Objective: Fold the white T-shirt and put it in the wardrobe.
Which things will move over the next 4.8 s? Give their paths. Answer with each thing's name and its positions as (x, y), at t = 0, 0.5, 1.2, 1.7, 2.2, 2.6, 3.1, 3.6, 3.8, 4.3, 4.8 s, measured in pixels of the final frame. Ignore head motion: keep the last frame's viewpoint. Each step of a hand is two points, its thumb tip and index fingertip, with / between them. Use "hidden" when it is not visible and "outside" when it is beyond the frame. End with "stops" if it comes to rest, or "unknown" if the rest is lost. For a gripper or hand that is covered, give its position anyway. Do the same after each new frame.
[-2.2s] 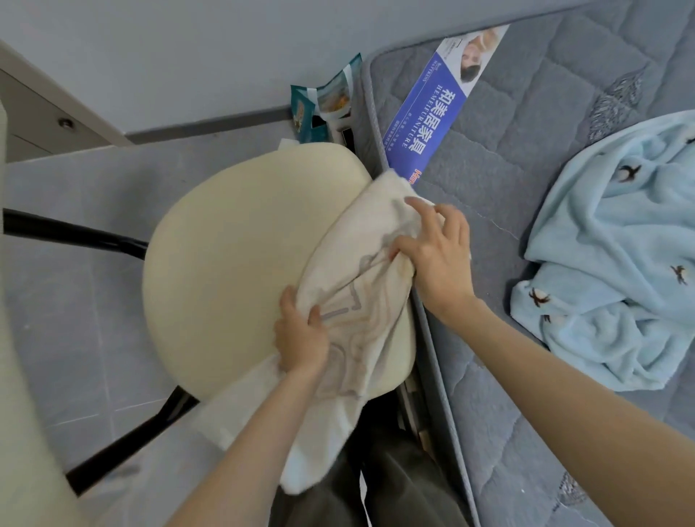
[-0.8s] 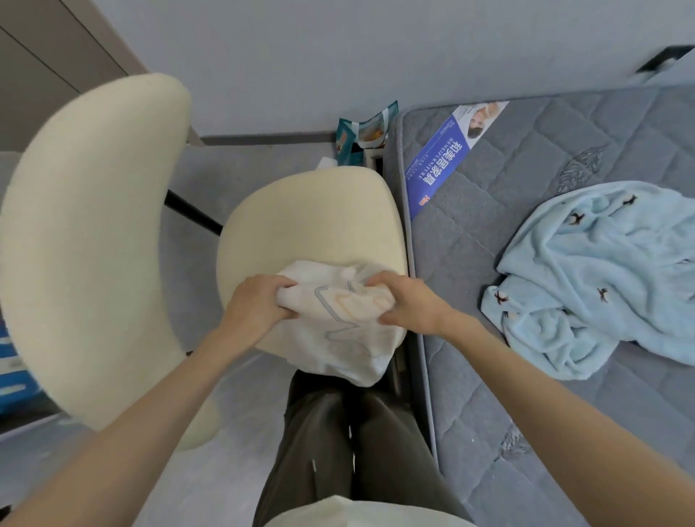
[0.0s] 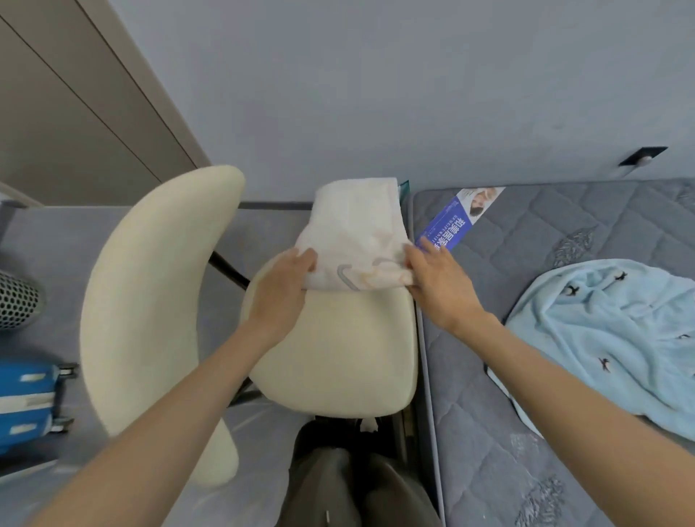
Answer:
white printed T-shirt: (355, 239) (358, 341) (361, 325) (358, 326) (367, 386) (354, 507) outside hidden hidden hidden hidden
left hand: (298, 281)/(311, 266) (322, 378)/(314, 369) (331, 309)/(311, 312) (318, 303)/(314, 312) (309, 369)/(305, 373) outside outside unknown
right hand: (412, 277)/(410, 256) (396, 376)/(403, 365) (383, 310)/(408, 309) (383, 304)/(396, 305) (402, 359)/(417, 352) (405, 495)/(419, 448) outside unknown

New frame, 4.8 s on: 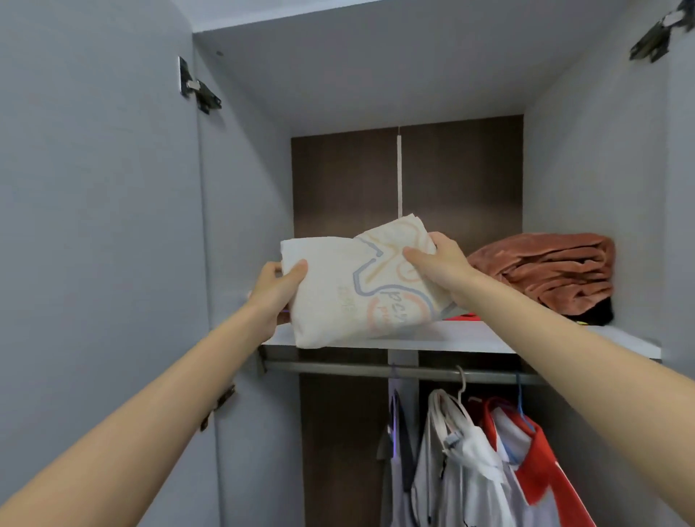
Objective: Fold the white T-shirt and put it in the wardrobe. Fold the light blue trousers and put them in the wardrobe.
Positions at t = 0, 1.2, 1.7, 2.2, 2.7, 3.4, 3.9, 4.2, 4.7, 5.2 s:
white printed T-shirt: (361, 285) (369, 262) (370, 277) (371, 270) (373, 263) (373, 263) (373, 263) hidden hidden hidden
left hand: (302, 258)/(294, 268) (349, 243)/(344, 261) (358, 252)/(360, 254) (358, 246)/(360, 235) (358, 271)/(363, 258) (448, 452)/(462, 405) unknown
right hand: (406, 245)/(412, 241) (360, 244)/(358, 234) (372, 255)/(375, 251) (384, 247)/(378, 247) (405, 275)/(398, 267) (573, 522)/(531, 480) unknown

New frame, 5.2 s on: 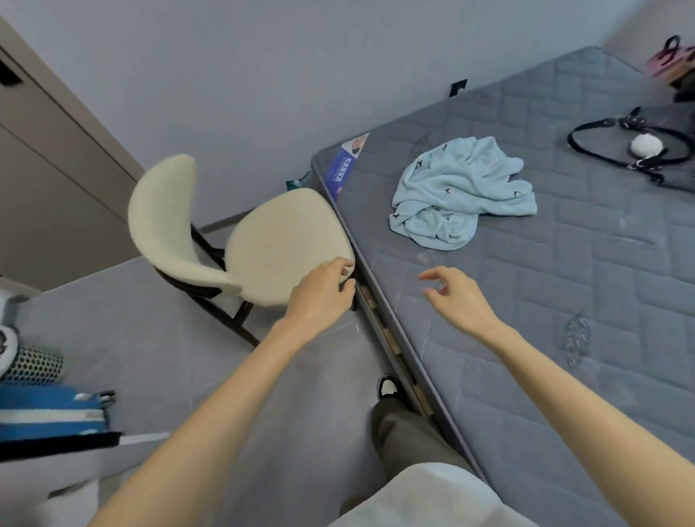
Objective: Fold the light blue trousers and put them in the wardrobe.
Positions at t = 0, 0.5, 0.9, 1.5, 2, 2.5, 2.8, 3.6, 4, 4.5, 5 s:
light blue fleece trousers: (456, 190) (456, 190) (456, 190) (455, 187) (435, 221) (423, 233) (423, 241) (421, 235) (417, 238) (417, 228) (409, 242)
left hand: (350, 277)/(352, 259) (393, 206)/(391, 188) (414, 203)/(414, 181) (415, 208)/(421, 200) (402, 264)/(404, 251) (409, 249)/(396, 250) (407, 193)/(406, 191) (400, 164)/(405, 159) (404, 173)/(404, 165) (391, 174)/(382, 169) (371, 243)/(353, 245)
right hand: (428, 291)/(419, 278) (455, 223)/(455, 206) (441, 220)/(450, 198) (453, 218)/(448, 208) (442, 266)/(438, 262) (441, 239)/(441, 238) (453, 206)/(460, 201) (452, 189)/(464, 180) (437, 194)/(448, 186) (433, 180)/(452, 176) (424, 223)/(434, 218)

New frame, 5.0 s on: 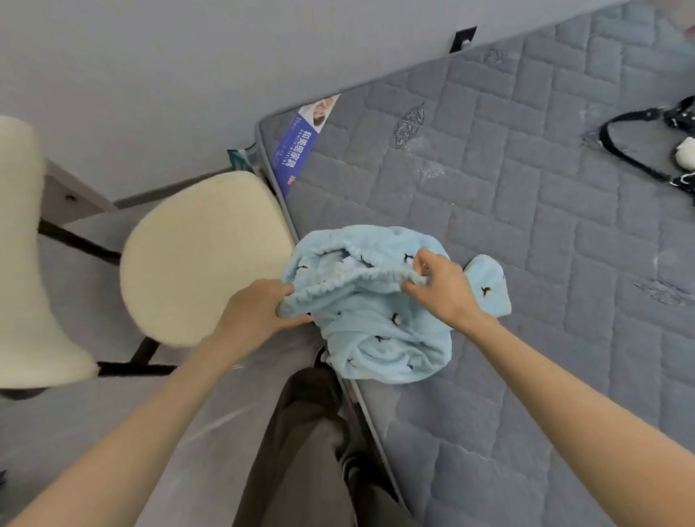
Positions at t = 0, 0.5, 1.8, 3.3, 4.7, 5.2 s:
light blue fleece trousers: (378, 304) (311, 443) hidden hidden outside outside
left hand: (314, 315)/(285, 315) (101, 523)/(81, 500) unknown
right hand: (404, 281)/(421, 277) (373, 367)/(389, 387) unknown

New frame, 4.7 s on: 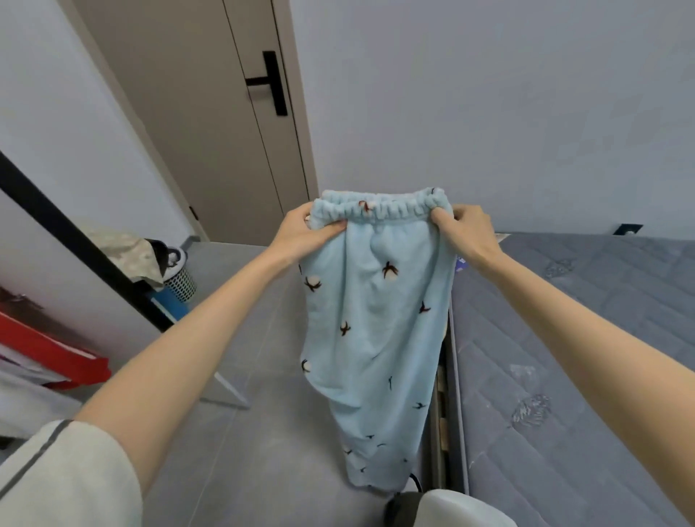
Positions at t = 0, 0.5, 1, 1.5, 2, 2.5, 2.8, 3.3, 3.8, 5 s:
light blue fleece trousers: (378, 326) (411, 217) (404, 207) (404, 236) (405, 269) (405, 275) (406, 271) (405, 273) (405, 277) (401, 271)
left hand: (347, 220)/(339, 209) (388, 152)/(379, 148) (390, 147)/(380, 150) (392, 205)/(386, 199) (380, 260)/(378, 257) (383, 267)/(373, 258) (403, 258)/(403, 243) (392, 253)/(394, 247) (389, 255)/(392, 251) (380, 273)/(388, 249)
right hand: (436, 215)/(456, 226) (458, 151)/(452, 158) (443, 155)/(437, 155) (436, 205)/(434, 204) (439, 264)/(436, 259) (421, 272)/(426, 263) (416, 260)/(413, 246) (419, 256)/(419, 249) (419, 258)/(421, 253) (423, 277)/(415, 256)

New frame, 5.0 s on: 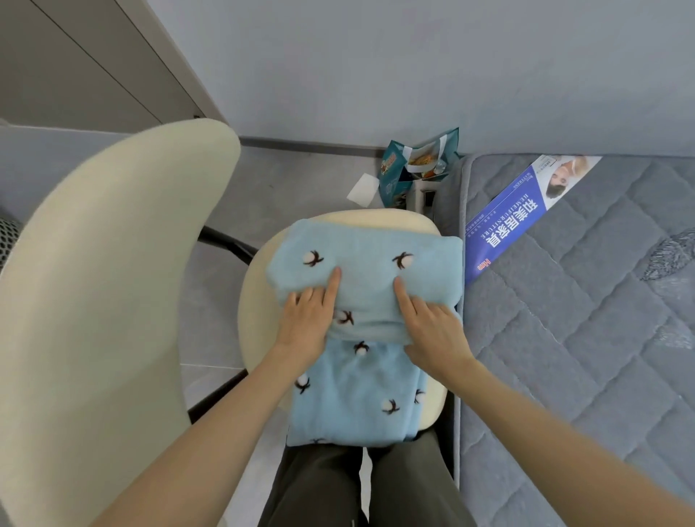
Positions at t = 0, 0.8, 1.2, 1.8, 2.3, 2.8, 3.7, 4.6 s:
light blue fleece trousers: (366, 326) (364, 330) (367, 330) (370, 327) (380, 283) (373, 336) (370, 327) (381, 372)
left hand: (320, 322)/(335, 265) (353, 294)/(350, 264) (352, 264)/(354, 221) (343, 278)/(341, 243) (324, 236)/(340, 198) (334, 341)/(325, 342) (351, 315)/(306, 279) (345, 351)/(277, 313)
right hand: (414, 342)/(399, 280) (381, 303)/(385, 269) (387, 276)/(389, 233) (398, 286)/(403, 245) (434, 234)/(420, 188) (403, 352)/(405, 346) (378, 322)/(439, 288) (396, 368)/(457, 305)

